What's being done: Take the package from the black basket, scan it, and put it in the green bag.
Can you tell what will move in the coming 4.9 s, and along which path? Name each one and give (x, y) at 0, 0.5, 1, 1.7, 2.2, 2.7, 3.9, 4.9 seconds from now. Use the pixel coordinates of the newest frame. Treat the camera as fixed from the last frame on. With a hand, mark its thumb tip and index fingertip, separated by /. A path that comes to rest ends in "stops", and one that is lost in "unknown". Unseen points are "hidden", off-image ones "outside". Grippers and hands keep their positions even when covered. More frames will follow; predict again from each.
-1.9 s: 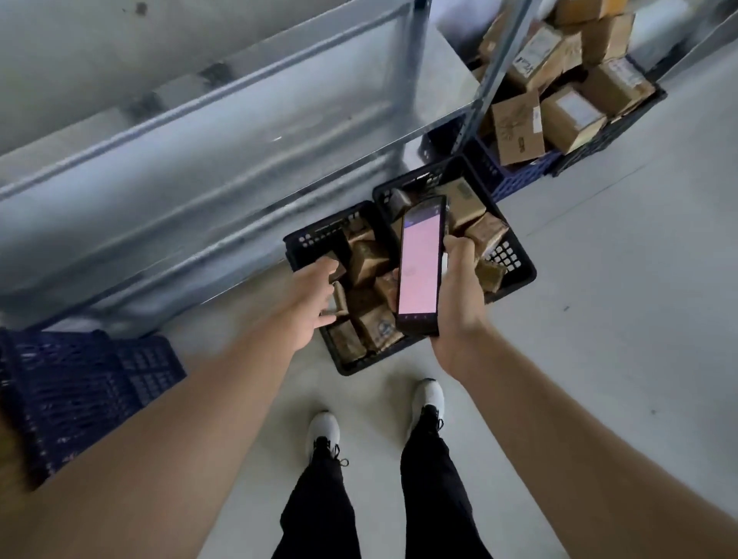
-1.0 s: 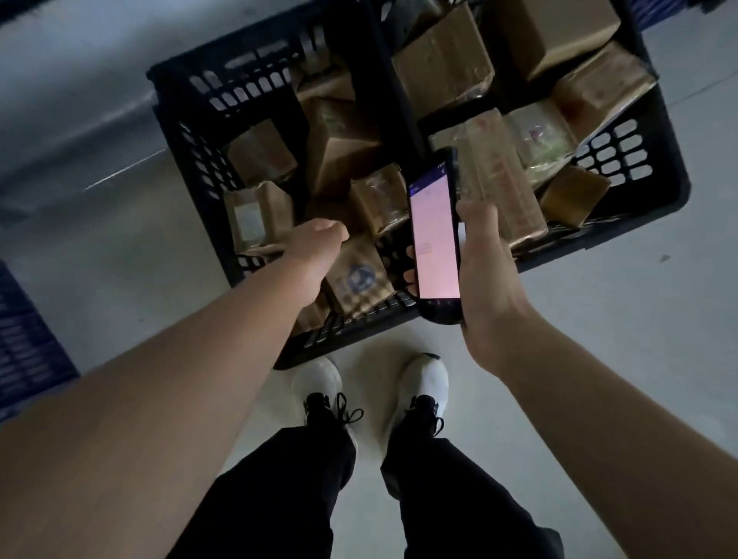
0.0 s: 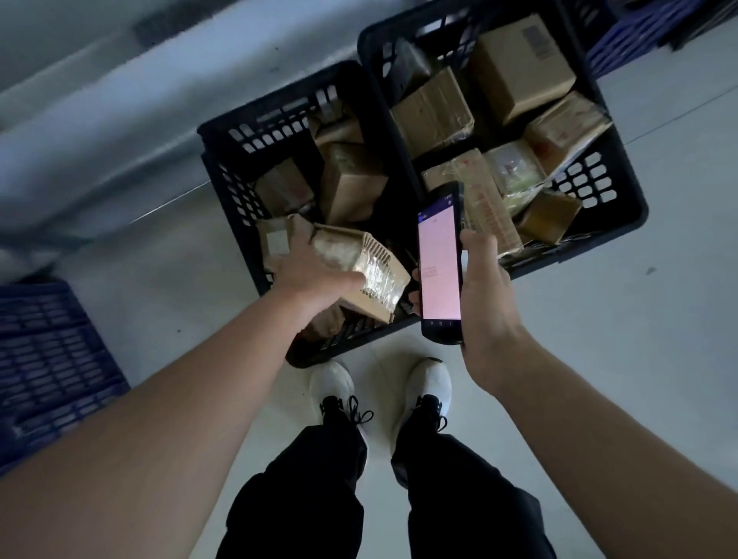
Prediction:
black handheld scanner with pink screen: (439, 263) (474, 174) hidden hidden hidden hidden hidden hidden
small taped cardboard box with handwritten label: (359, 271) (268, 234) hidden hidden hidden hidden hidden hidden
left hand: (358, 277)/(310, 234) (258, 309)/(144, 99) unknown

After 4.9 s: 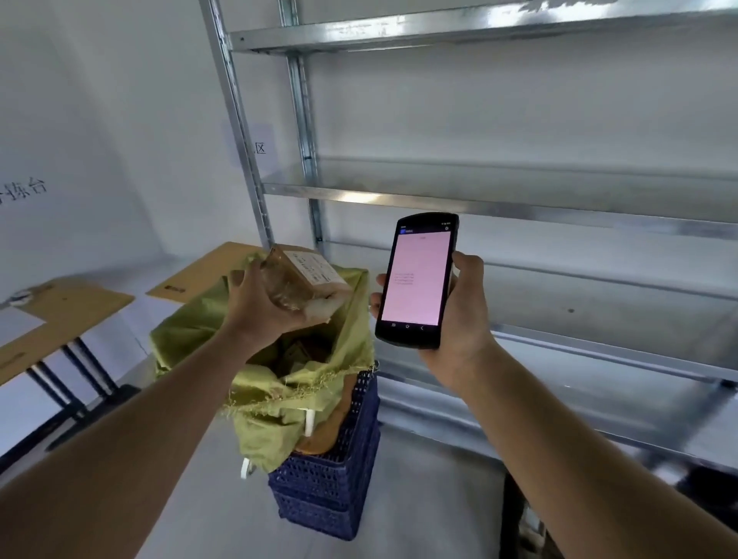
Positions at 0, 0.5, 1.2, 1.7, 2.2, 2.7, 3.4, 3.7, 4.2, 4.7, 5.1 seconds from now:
black handheld scanner with pink screen: (416, 280) (351, 259) (338, 271) (355, 266) (439, 309) (613, 415) (691, 461) (679, 481) (641, 518) (592, 549) outside
small taped cardboard box with handwritten label: (306, 282) (284, 291) (302, 316) (305, 332) (305, 332) (305, 332) hidden hidden hidden hidden hidden
left hand: (317, 318)/(267, 259) (289, 308)/(264, 266) (305, 315)/(280, 298) (321, 272)/(319, 266) (392, 276)/(398, 272) (529, 356)/(526, 351) (619, 416)/(616, 425) (619, 441)/(610, 447) (576, 488)/(575, 503) (548, 526)/(542, 508) (540, 542)/(547, 520)
right hand: (444, 254)/(396, 263) (366, 243)/(339, 252) (348, 259)/(332, 267) (364, 256)/(348, 263) (459, 299)/(432, 298) (652, 410)/(599, 399) (723, 452)/(675, 454) (704, 472)/(664, 473) (659, 511)/(629, 511) (607, 536)/(589, 544) (598, 546)/outside

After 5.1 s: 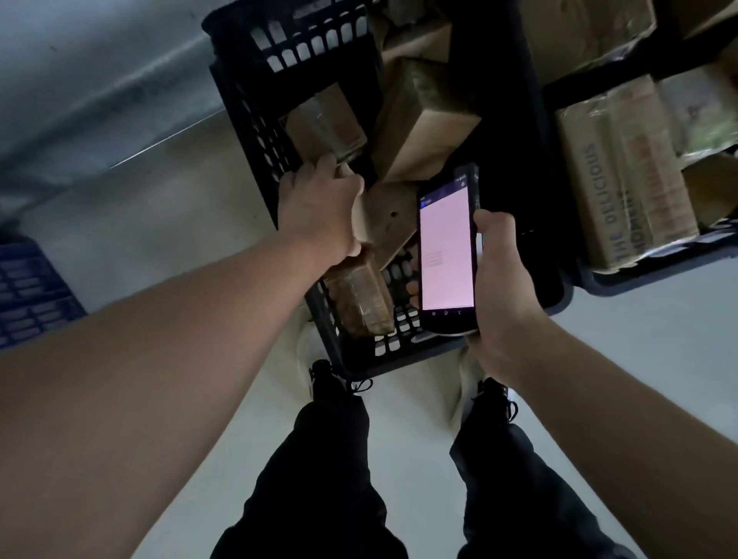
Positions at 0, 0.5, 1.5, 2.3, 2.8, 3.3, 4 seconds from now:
black handheld scanner with pink screen: (447, 250) (519, 267) hidden hidden hidden hidden hidden
flat cardboard box with blue-and-white label: (349, 207) (373, 204) hidden hidden hidden hidden hidden
left hand: (354, 247)/(353, 183) (346, 147)/(336, 186) unknown
right hand: (469, 215)/(438, 243) (603, 213)/(489, 251) unknown

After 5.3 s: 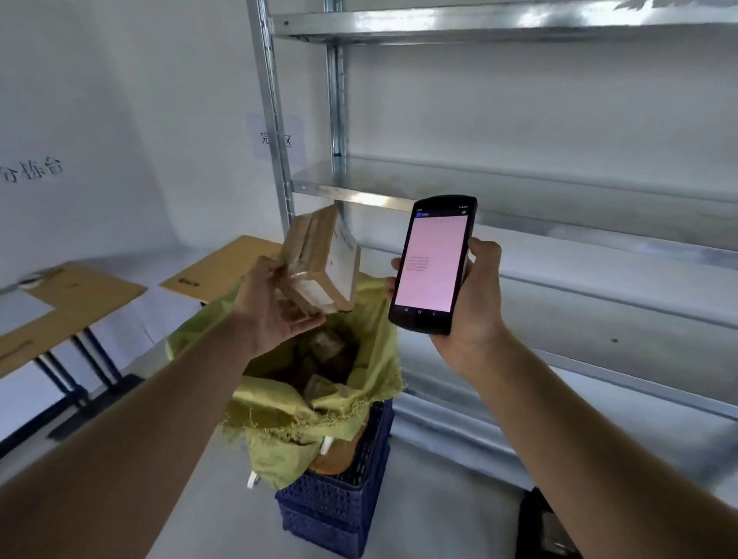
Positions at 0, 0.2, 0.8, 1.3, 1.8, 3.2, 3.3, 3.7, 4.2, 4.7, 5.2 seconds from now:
black handheld scanner with pink screen: (432, 264) (389, 259) (362, 259) (378, 282) (384, 280) outside outside outside outside outside outside
flat cardboard box with blue-and-white label: (319, 260) (299, 284) (306, 297) (338, 304) (327, 289) hidden hidden hidden hidden hidden hidden
left hand: (284, 267)/(305, 273) (270, 280)/(285, 289) (300, 294)/(302, 301) (337, 297)/(343, 309) (352, 275)/(361, 286) (684, 463)/(681, 470) (703, 471)/(699, 479) outside/(730, 501) (730, 533)/(710, 535) (647, 558)/(620, 542) outside
right hand: (460, 241)/(409, 245) (410, 239)/(372, 245) (371, 247)/(351, 253) (387, 271)/(372, 277) (396, 269)/(383, 276) outside outside outside outside outside outside

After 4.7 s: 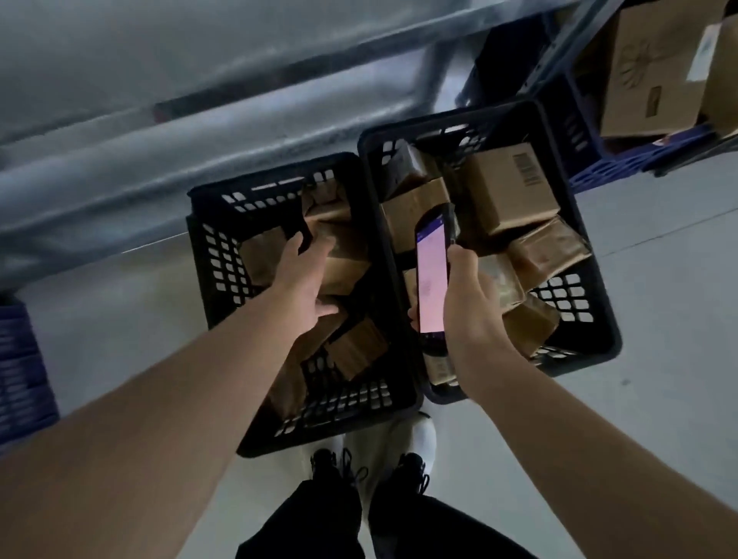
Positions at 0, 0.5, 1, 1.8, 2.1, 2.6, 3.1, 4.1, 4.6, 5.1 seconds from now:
black handheld scanner with pink screen: (434, 278) (413, 266) (408, 283) hidden hidden hidden hidden hidden hidden hidden
brown cardboard box with white printed label: (340, 259) (338, 250) (316, 277) (10, 104) hidden hidden hidden hidden hidden hidden
left hand: (333, 240)/(303, 234) (348, 254)/(349, 243) (342, 282)/(283, 222) unknown
right hand: (453, 242)/(431, 257) (430, 246)/(410, 253) (423, 264)/(393, 282) unknown

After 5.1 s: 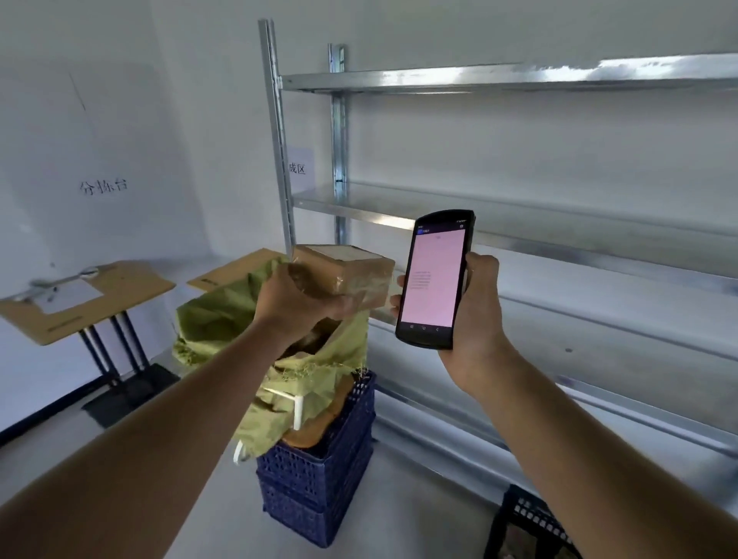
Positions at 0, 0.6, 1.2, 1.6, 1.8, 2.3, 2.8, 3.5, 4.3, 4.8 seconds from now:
black handheld scanner with pink screen: (435, 279) (349, 247) (360, 249) (363, 264) (365, 267) (355, 267) (366, 291) (400, 400) outside outside
brown cardboard box with white printed label: (343, 277) (286, 255) (323, 269) (334, 285) (334, 286) (333, 292) (333, 292) (333, 292) hidden hidden
left hand: (353, 304)/(308, 272) (294, 268)/(269, 260) (319, 263)/(305, 272) (328, 279)/(323, 288) (325, 277)/(320, 289) (322, 260)/(327, 265) (328, 264)/(331, 272) (380, 332)/(396, 341) (562, 496)/(563, 502) (587, 503)/(596, 523)
right hand: (459, 260)/(415, 262) (363, 236)/(341, 241) (368, 239)/(355, 247) (371, 256)/(359, 261) (372, 259)/(362, 264) (362, 258)/(354, 264) (375, 284)/(363, 288) (413, 396)/(401, 394) outside outside

